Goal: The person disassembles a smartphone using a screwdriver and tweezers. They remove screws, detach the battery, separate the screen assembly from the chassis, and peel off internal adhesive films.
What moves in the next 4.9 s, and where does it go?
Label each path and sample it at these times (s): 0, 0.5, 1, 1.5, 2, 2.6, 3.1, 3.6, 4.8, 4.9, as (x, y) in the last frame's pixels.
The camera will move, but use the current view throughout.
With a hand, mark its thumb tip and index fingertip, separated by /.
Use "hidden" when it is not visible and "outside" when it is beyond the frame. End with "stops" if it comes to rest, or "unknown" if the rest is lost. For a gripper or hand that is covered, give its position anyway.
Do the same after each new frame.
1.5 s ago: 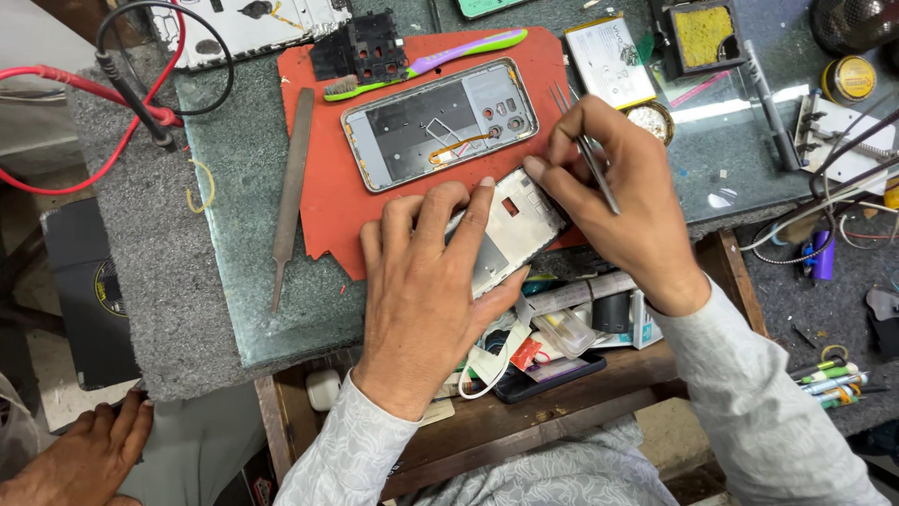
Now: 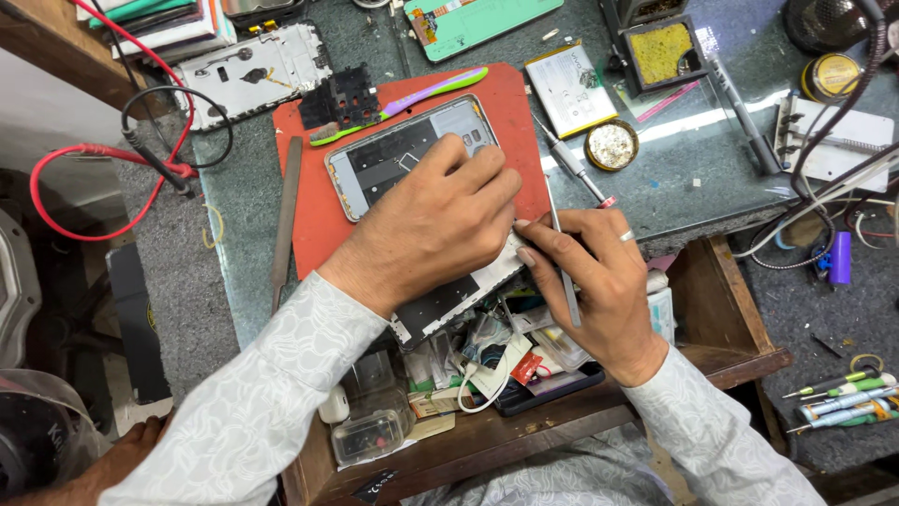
left hand: (491, 208)/(476, 209) (493, 208)/(474, 208) (479, 202)/(459, 208) (468, 214)/(454, 218) (392, 262)/(380, 253) (459, 222)/(449, 205) (475, 208)/(463, 211) (483, 206)/(465, 213) (383, 289)/(343, 233) (472, 321)/(415, 241)
right hand: (526, 249)/(524, 223) (525, 249)/(524, 223) (523, 249)/(523, 224) (518, 249)/(520, 224) (519, 249)/(521, 223) (519, 250)/(521, 223) (518, 249)/(521, 223) (519, 249)/(521, 222) (534, 240)/(546, 222) (528, 240)/(537, 221)

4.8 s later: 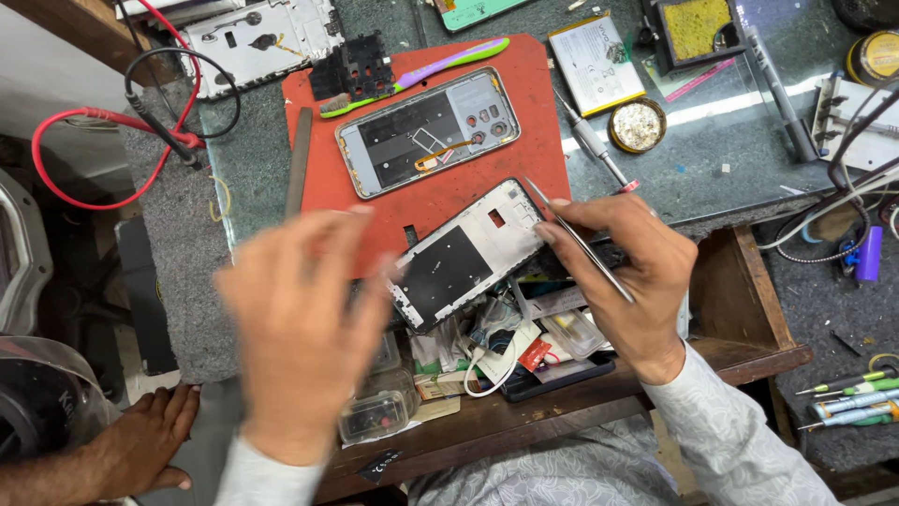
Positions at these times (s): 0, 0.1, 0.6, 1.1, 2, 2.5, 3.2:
silver and black phone screen assembly: (468, 254) (471, 252) (478, 250) (481, 250) (476, 234) (476, 234) (489, 225)
metal tweezers: (580, 242) (574, 237) (589, 231) (592, 224) (600, 331) (668, 224) hidden
left hand: (392, 270)/(353, 210) (482, 305)/(427, 221) (509, 295)/(461, 209) (506, 295)/(464, 209) (501, 332)/(493, 313) (489, 299)/(444, 208) (452, 283)/(464, 196)
right hand: (549, 224)/(563, 206) (543, 224)/(554, 204) (553, 212)/(557, 195) (546, 211)/(546, 194) (566, 332)/(565, 322) (617, 222)/(605, 213) (593, 277)/(592, 252)

